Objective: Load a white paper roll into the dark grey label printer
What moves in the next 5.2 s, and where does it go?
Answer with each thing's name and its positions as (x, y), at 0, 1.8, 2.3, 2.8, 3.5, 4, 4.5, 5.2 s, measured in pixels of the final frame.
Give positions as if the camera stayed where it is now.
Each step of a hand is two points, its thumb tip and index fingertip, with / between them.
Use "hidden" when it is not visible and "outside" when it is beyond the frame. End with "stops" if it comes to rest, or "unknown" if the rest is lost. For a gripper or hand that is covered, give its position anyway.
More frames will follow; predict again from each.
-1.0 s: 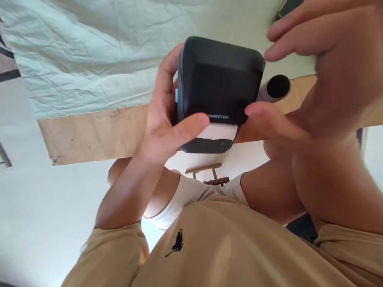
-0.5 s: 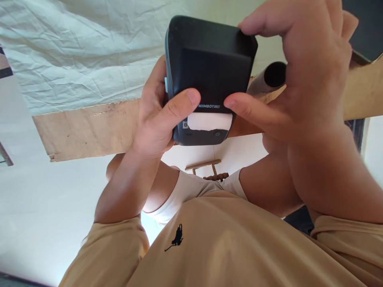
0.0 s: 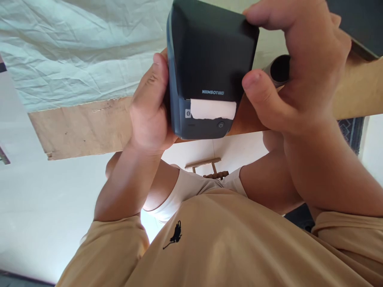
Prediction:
dark grey label printer: (211, 72) (200, 79) (204, 78) (204, 78) (208, 76) (207, 76) (204, 86) (206, 81)
thick white paper roll with narrow core: hidden hidden (327, 7) (287, 32) stops
thin white paper roll with wide black core: (277, 72) (277, 72) (277, 72) (277, 72) (260, 89) (274, 76) hidden (205, 83)
left hand: (158, 53)/(203, 58) (182, 66)/(194, 69) (187, 57)/(196, 66) (189, 58)/(201, 57) (194, 50)/(200, 66) (193, 47)/(197, 67) (177, 57)/(196, 58) (203, 107)/(186, 23)

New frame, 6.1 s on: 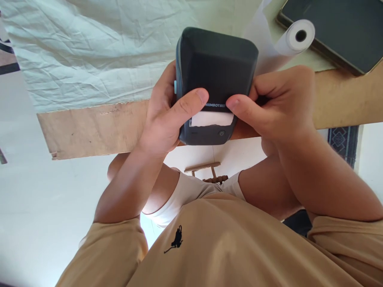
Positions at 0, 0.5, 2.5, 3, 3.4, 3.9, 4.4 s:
thick white paper roll with narrow core: (288, 45) (288, 45) (288, 45) (288, 45) (288, 45) (291, 59) (307, 54)
thin white paper roll with wide black core: hidden hidden hidden (277, 97) (261, 97) stops
left hand: (222, 87)/(211, 69) (186, 49)/(221, 69) (195, 67)/(200, 89) (205, 70)/(210, 81) (206, 66)/(208, 84) (205, 75)/(212, 78) (202, 68)/(215, 76)
right hand: (226, 95)/(258, 114) (234, 95)/(256, 114) unknown

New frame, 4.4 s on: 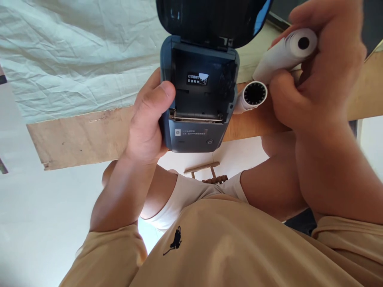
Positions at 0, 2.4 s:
left hand: (180, 73)/(197, 80) (206, 124)/(186, 53)
right hand: (273, 81)/(271, 33) (233, 79)/(224, 55)

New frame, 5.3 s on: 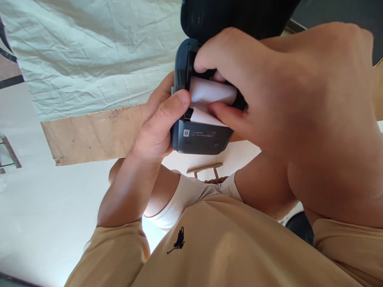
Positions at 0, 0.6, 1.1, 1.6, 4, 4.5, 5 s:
dark grey label printer: hidden (208, 94) (207, 93) (208, 94) (203, 100) (207, 96) (208, 95)
thick white paper roll with narrow core: (213, 94) (315, 43) (301, 36) stops
thin white paper roll with wide black core: hidden (257, 99) (257, 99) (258, 85) (207, 92) (207, 104) hidden
right hand: (213, 95)/(220, 68) (277, 63)/(292, 31) (256, 114)/(258, 72) (253, 107)/(244, 75) (222, 104)/(216, 98) unknown

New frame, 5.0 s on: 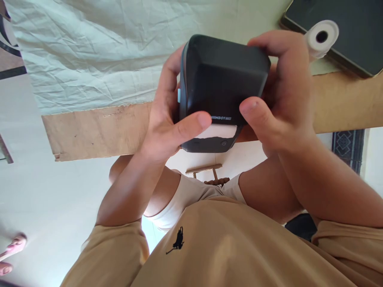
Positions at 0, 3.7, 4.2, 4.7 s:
dark grey label printer: (220, 94) (209, 90) (211, 90) (212, 97)
thick white paper roll with narrow core: (316, 42) hidden (316, 42) (225, 82)
left hand: (216, 114)/(205, 54) (194, 73)/(204, 76) (195, 82)/(205, 78) (200, 82)/(202, 81)

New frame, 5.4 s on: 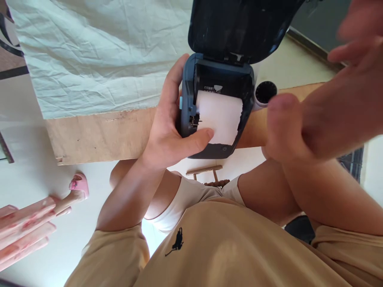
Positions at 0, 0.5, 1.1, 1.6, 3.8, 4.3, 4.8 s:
dark grey label printer: (217, 105) (218, 102) (216, 101) (216, 96) (218, 105) stops
thick white paper roll with narrow core: (219, 112) hidden hidden hidden hidden (313, 62) (305, 58)
left hand: (212, 130)/(202, 59) (222, 124)/(203, 61) (217, 107)/(210, 84) (175, 56)/(193, 37) (195, 91)/(213, 80) (193, 93)/(210, 84) (193, 88)/(213, 80)

